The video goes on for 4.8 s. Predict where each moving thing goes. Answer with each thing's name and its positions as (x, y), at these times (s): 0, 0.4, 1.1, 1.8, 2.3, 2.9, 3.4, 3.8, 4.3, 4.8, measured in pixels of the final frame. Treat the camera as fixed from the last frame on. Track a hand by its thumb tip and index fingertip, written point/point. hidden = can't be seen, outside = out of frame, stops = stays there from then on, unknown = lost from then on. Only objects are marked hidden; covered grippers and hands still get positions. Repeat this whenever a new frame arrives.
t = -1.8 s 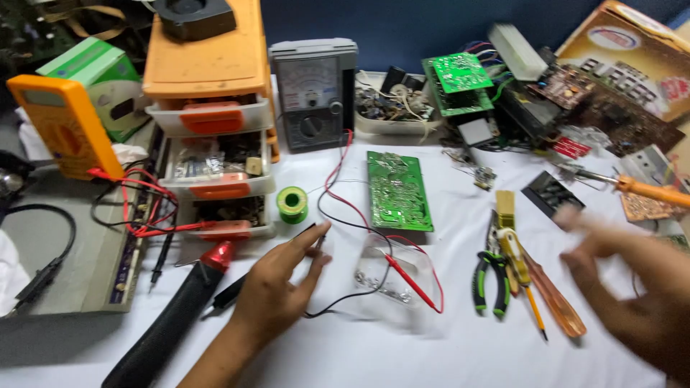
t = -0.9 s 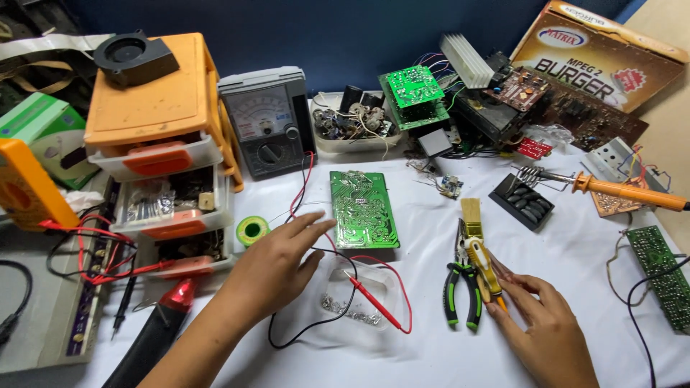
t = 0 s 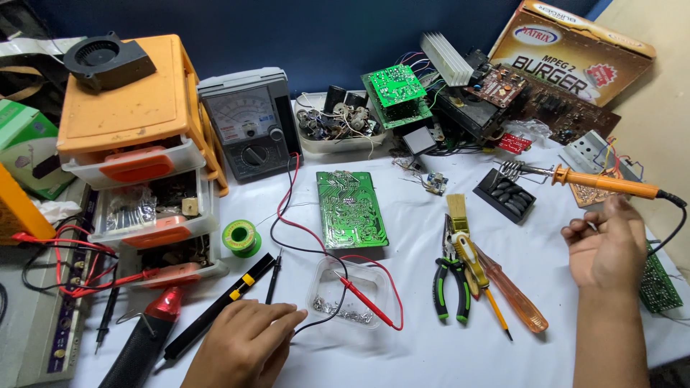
orange soldering iron: (577, 178) (576, 177) (633, 195) (651, 180) (468, 168) (395, 165) (443, 112) (426, 138) (448, 207) (419, 173)
small circuit module with white wires: (434, 183) (434, 183) (434, 183) (418, 150) (285, 154) (318, 164) (317, 159) (313, 157) (317, 169) (326, 171)
left hand: (283, 330)/(302, 314) (305, 309)/(322, 295) (420, 154)/(399, 169) (396, 169)/(406, 164) (319, 178)/(326, 174) (347, 183)/(350, 179) (341, 179)/(346, 176) (333, 175)/(342, 167) (339, 181)/(341, 170) (345, 185)/(343, 174)
right hand: (611, 199)/(614, 198) (604, 174)/(593, 177) (662, 214)/(638, 211) (670, 205)/(634, 197) (471, 181)/(470, 171) (373, 191)/(384, 185) (430, 125)/(432, 113) (439, 162)/(434, 142) (485, 223)/(459, 198) (398, 193)/(414, 183)

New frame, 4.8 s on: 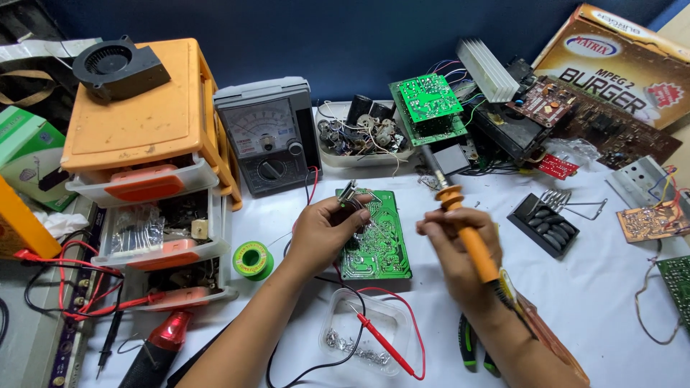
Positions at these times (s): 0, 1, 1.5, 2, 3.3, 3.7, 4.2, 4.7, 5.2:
orange soldering iron: (457, 212) (443, 231) outside (664, 217) (627, 215) stops
small circuit module with white wires: (348, 195) (349, 194) (325, 187) (324, 188) (324, 258) (333, 260) (354, 283) (373, 302) (410, 272)
left hand: (368, 214)/(366, 200) (375, 215)/(376, 206) (356, 206)/(357, 197) (355, 206)/(356, 198) (373, 253)/(370, 237) (333, 271)/(303, 201) (382, 261)/(382, 260) (406, 261)/(409, 257) (405, 253)/(411, 253)
right hand: (428, 226)/(447, 217) (424, 245)/(430, 236) outside outside/(670, 213) (400, 268)/(390, 264) (383, 264)/(383, 258) (408, 265)/(404, 253) (433, 263)/(426, 253) (424, 267)/(422, 256)

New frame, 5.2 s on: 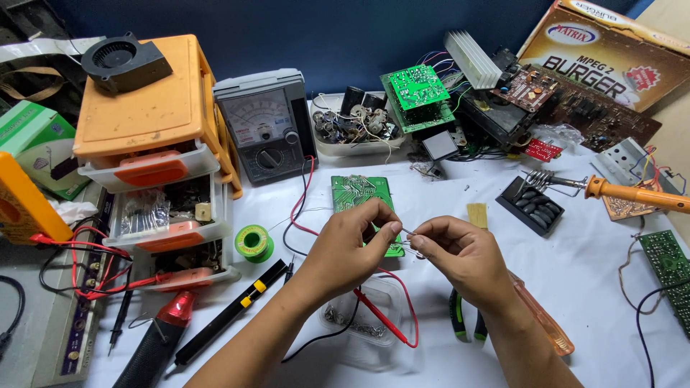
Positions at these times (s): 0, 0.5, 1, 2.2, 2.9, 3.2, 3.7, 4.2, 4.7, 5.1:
small circuit module with white wires: (401, 244) (408, 250) (411, 246) (412, 239) (396, 226) (385, 215) (366, 196) (367, 202) (368, 209) (375, 218)
green and black pliers: (466, 310) (466, 310) (466, 310) (466, 310) (466, 310) (466, 310) (466, 310) (466, 310) (469, 277) (467, 277)
yellow screwdriver: hidden hidden hidden hidden hidden hidden (502, 292) (459, 346) (450, 350) (450, 350)
left hand: (395, 225)/(401, 226) (403, 229)/(407, 230) (404, 227)/(405, 233) (395, 223)/(405, 218) (384, 221)/(402, 209) (377, 211)/(393, 191) (364, 200)/(373, 197) (362, 197)/(364, 203) (366, 201)/(369, 206) (373, 205)/(375, 207)
right hand: (414, 241)/(413, 232) (423, 234)/(422, 232) (424, 232)/(423, 229) (426, 230)/(426, 225) (462, 215)/(458, 199) (513, 220)/(509, 208) (504, 312)/(511, 292) (462, 365)/(462, 343) (449, 299)/(473, 293) (453, 289)/(472, 293)

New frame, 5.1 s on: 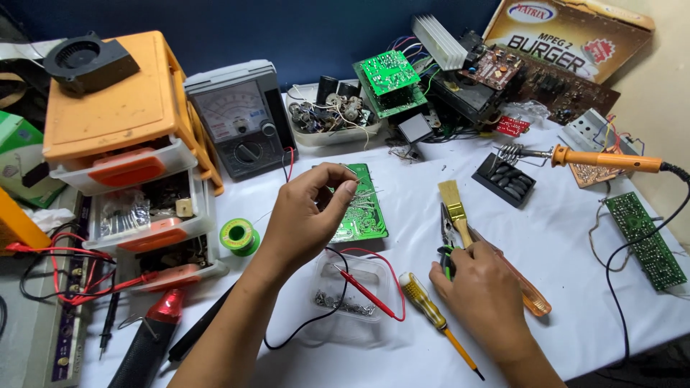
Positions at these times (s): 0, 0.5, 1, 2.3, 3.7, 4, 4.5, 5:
small circuit module with white wires: (356, 198) (360, 193) (365, 187) (389, 212) (411, 225) (414, 229) (413, 229) (410, 224)
green and black pliers: (448, 250) (467, 228) (415, 181) (407, 204) (421, 215) (421, 218) (420, 214) (419, 208)
left hand: (353, 186)/(355, 188) (351, 180)/(354, 184) (364, 172)/(371, 175) (384, 185)/(389, 196) (402, 198)/(405, 205) (404, 204)/(408, 210) (404, 201)/(405, 207) (401, 198)/(405, 201)
right hand: (437, 265)/(456, 267) (486, 242)/(457, 230) (417, 199)/(418, 206) (405, 231)/(412, 232) (401, 234)/(396, 224) (398, 227)/(396, 223) (398, 232)/(406, 237) (401, 225)/(399, 189)

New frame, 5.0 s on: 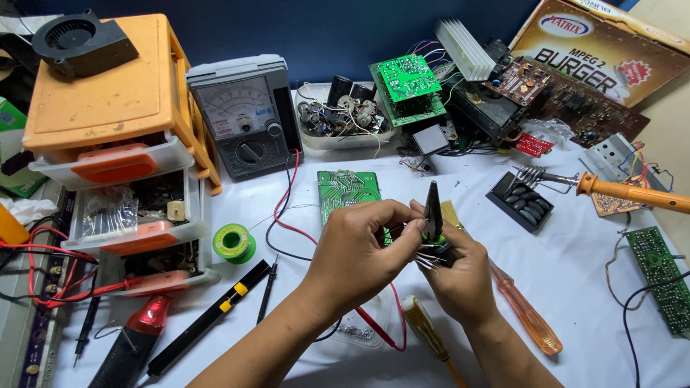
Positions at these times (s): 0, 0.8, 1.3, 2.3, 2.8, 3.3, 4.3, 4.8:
small circuit module with white wires: (425, 258) (421, 255) (425, 258) (400, 242) (351, 205) (357, 198) (317, 317) (289, 348)
green and black pliers: (434, 238) (429, 235) (435, 239) (444, 223) (428, 228) (456, 218) (386, 203) (419, 245)
left hand: (417, 227)/(420, 230) (415, 219)/(416, 227) (417, 222)/(423, 229) (400, 209)/(408, 204) (371, 191)/(379, 179) (369, 197)/(380, 185) (340, 352)/(331, 304) (316, 362)/(305, 331)
right hand: (411, 251)/(412, 210) (421, 257)/(407, 232) (412, 250)/(413, 233) (424, 231)/(413, 212) (418, 237)/(396, 220) (441, 228)/(428, 198) (398, 218)/(382, 199) (418, 266)/(403, 245)

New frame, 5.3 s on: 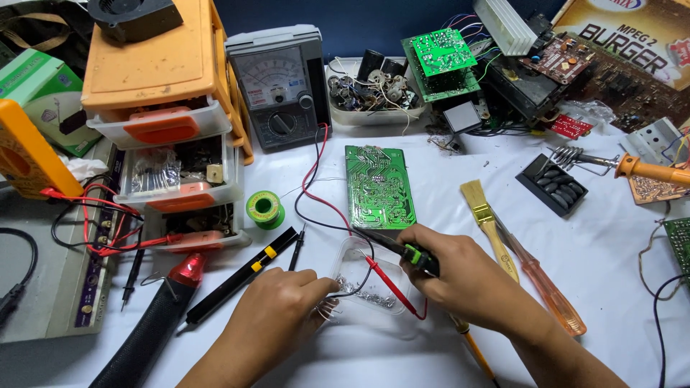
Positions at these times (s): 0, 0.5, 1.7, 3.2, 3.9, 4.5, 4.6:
small circuit module with white wires: (326, 306) (285, 277) (335, 282) (321, 311) (313, 311) (316, 315) (316, 316)
green and black pliers: (413, 254) (399, 278) (427, 229) (406, 227) (396, 239) (387, 251) (386, 252)
left hand: (327, 311)/(333, 291) (297, 276)/(294, 268) (330, 220)/(338, 217) (324, 245)/(317, 225) (322, 250)/(343, 237) (339, 255)/(344, 253) (339, 256)/(346, 254)
right hand: (408, 269)/(400, 252) (402, 294)/(396, 276) (412, 248)/(404, 249) (397, 245)/(399, 209) (392, 261)/(384, 224) (382, 273)/(374, 233) (381, 273)/(371, 234)

